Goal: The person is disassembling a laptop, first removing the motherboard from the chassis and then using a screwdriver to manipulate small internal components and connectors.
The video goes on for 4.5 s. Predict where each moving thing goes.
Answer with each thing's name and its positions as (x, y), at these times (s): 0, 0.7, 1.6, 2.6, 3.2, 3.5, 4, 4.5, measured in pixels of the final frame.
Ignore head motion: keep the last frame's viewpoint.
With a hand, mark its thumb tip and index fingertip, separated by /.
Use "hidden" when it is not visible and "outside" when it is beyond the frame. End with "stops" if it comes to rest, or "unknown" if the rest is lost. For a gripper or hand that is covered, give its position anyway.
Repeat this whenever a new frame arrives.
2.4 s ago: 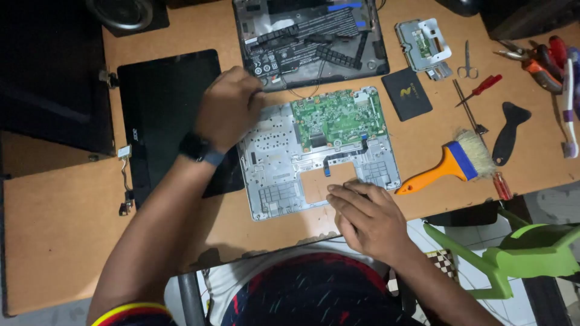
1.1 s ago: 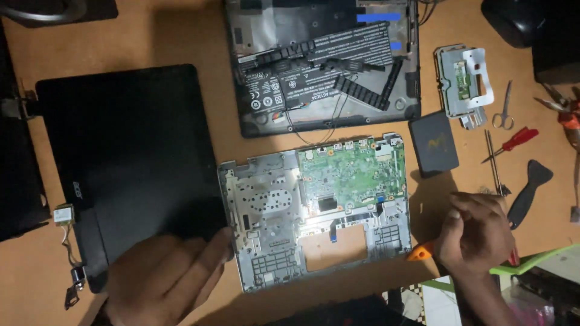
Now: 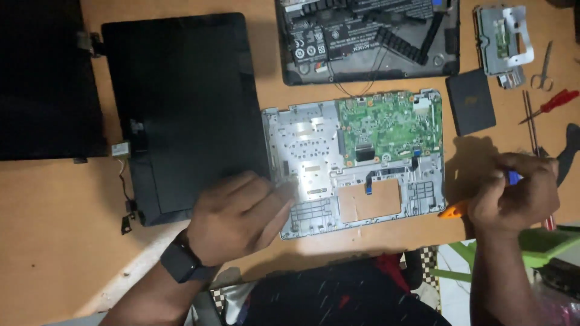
green motherboard: (390, 129) (390, 129) (390, 129) (403, 132) (355, 147) (367, 155) (359, 134) (359, 128)
silver laptop chassis: (355, 163) (355, 163) (355, 163) (355, 163) (350, 165) (344, 167) (348, 170) (348, 170)
left hand: (289, 201)/(292, 186) (277, 187)/(279, 169) (372, 207)/(373, 179) (363, 184)/(363, 137) (341, 176)/(322, 189) (339, 174)/(324, 197) (325, 157)/(314, 164) (314, 157)/(319, 145)
right hand: (501, 170)/(500, 162) (504, 176)/(491, 166) (476, 196)/(470, 177) (446, 138)/(447, 123) (453, 142)/(451, 122) (446, 145)/(451, 134) (448, 147)/(443, 135) (412, 166)/(416, 161)

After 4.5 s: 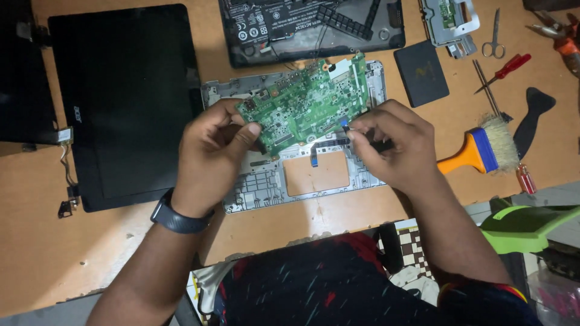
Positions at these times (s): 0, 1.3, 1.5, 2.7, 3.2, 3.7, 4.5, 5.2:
green motherboard: (308, 104) (276, 97) (259, 88) (124, 103) (59, 168) (105, 176) (168, 98) (152, 144)
silver laptop chassis: (297, 149) (297, 149) (297, 149) (304, 136) (306, 140) (320, 152) (326, 147) (319, 149)
left hand: (251, 129)/(254, 115) (231, 121)/(227, 124) (218, 118)/(217, 113) (92, 127)/(82, 109) (26, 203)/(19, 234) (74, 200)/(73, 222) (119, 113)/(103, 90) (252, 260)/(233, 208)
right hand: (351, 132)/(353, 126) (357, 128)/(352, 116) (351, 150)/(337, 128) (372, 172)/(393, 168) (347, 188)/(385, 133) (375, 189)/(393, 129) (380, 184)/(396, 132) (409, 156)/(413, 129)

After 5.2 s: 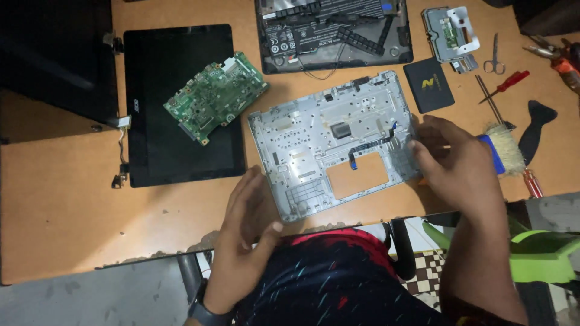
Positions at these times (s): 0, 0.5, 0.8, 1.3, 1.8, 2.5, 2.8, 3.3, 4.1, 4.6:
silver laptop chassis: (335, 145) (352, 138) (338, 153) (325, 180) (320, 178) (327, 174) (322, 189) (318, 184) (307, 189) (301, 189)
left hand: (277, 220)/(263, 176) (253, 207)/(253, 170) (254, 208)/(246, 184) (245, 209)/(235, 189) (241, 201)/(228, 190) (247, 178)/(239, 193) (244, 178)/(230, 143) (244, 174)/(232, 152) (237, 184)/(222, 159) (226, 182)/(213, 157)
right hand: (416, 145)/(420, 124) (449, 122)/(439, 136) (427, 147)/(426, 152) (407, 173)/(406, 178) (404, 174)/(407, 183) (399, 137)/(404, 119) (399, 139)/(391, 120) (387, 132)/(383, 123) (385, 141)/(371, 124) (377, 150)/(370, 120)

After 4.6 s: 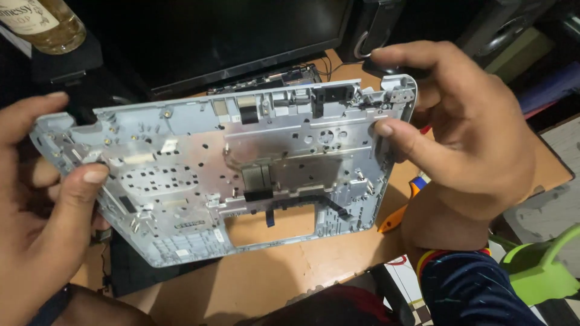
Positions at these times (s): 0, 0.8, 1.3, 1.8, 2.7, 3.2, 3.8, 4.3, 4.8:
silver laptop chassis: (240, 170) (247, 150) (280, 141) (327, 129) (315, 121) stops
touchpad module with small green board: outside outside outside outside outside outside outside outside (510, 2)
left hand: (98, 164)/(63, 105) (82, 113)/(22, 39) (149, 126)/(87, 55) (210, 143)/(188, 79) (223, 195)/(198, 130) (214, 203)/(198, 146) (210, 205)/(193, 151) (211, 205)/(198, 152) (203, 199)/(188, 149)
right hand: (377, 124)/(380, 55) (395, 105)/(430, 29) (441, 157)/(448, 123) (475, 149)/(472, 148) unknown

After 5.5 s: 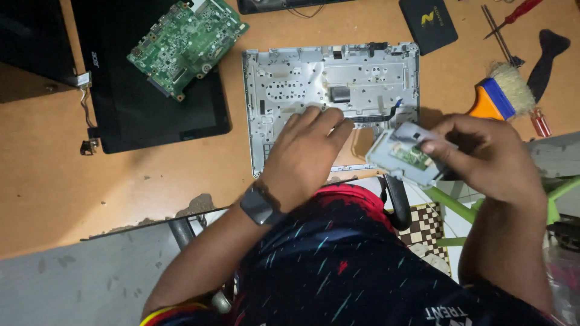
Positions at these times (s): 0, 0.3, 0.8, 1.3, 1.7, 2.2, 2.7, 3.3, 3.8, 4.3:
touchpad module with small green board: (408, 156) (405, 167) (393, 154) (381, 147) (352, 152) (349, 144) stops
left hand: (328, 142)/(347, 125) (321, 135)/(343, 124) (328, 123)/(342, 120) (343, 109)/(334, 120) (345, 105)/(338, 113) (347, 106)/(347, 109) stops
right hand: (428, 150)/(427, 150) (417, 156)/(416, 142) (405, 141)/(410, 122) (398, 141)/(405, 129) (366, 142)/(368, 132) (351, 130)/(359, 126) (355, 137)/(365, 133) (364, 132)/(368, 128) stops

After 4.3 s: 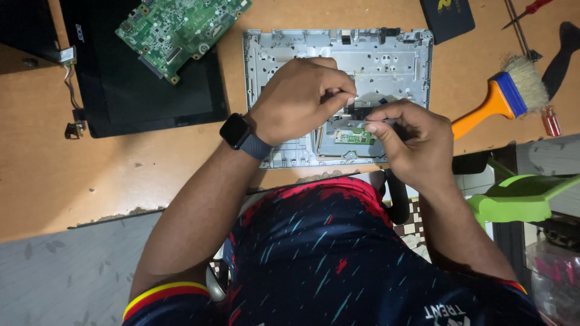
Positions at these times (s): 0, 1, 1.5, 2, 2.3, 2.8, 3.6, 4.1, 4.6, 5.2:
long screwdriver with clear red handle: (537, 81) (537, 81) (537, 81) (537, 81) (537, 81) (537, 81) (537, 81) (537, 81) (541, 74) (549, 65)
left hand: (349, 93)/(350, 100) (350, 92)/(352, 99) (351, 92)/(351, 99) (348, 89)/(352, 100) (348, 92)/(353, 100) (350, 95)/(362, 95) (332, 171)/(333, 166) (343, 167)/(341, 167) stops
right hand: (367, 122)/(370, 120) (359, 126)/(357, 122) (362, 127)/(352, 123) (362, 136)/(350, 133) (381, 134)/(379, 120) (378, 159)/(370, 154) (367, 163)/(372, 154) (367, 166)/(380, 160) (564, 112)/(578, 104) outside

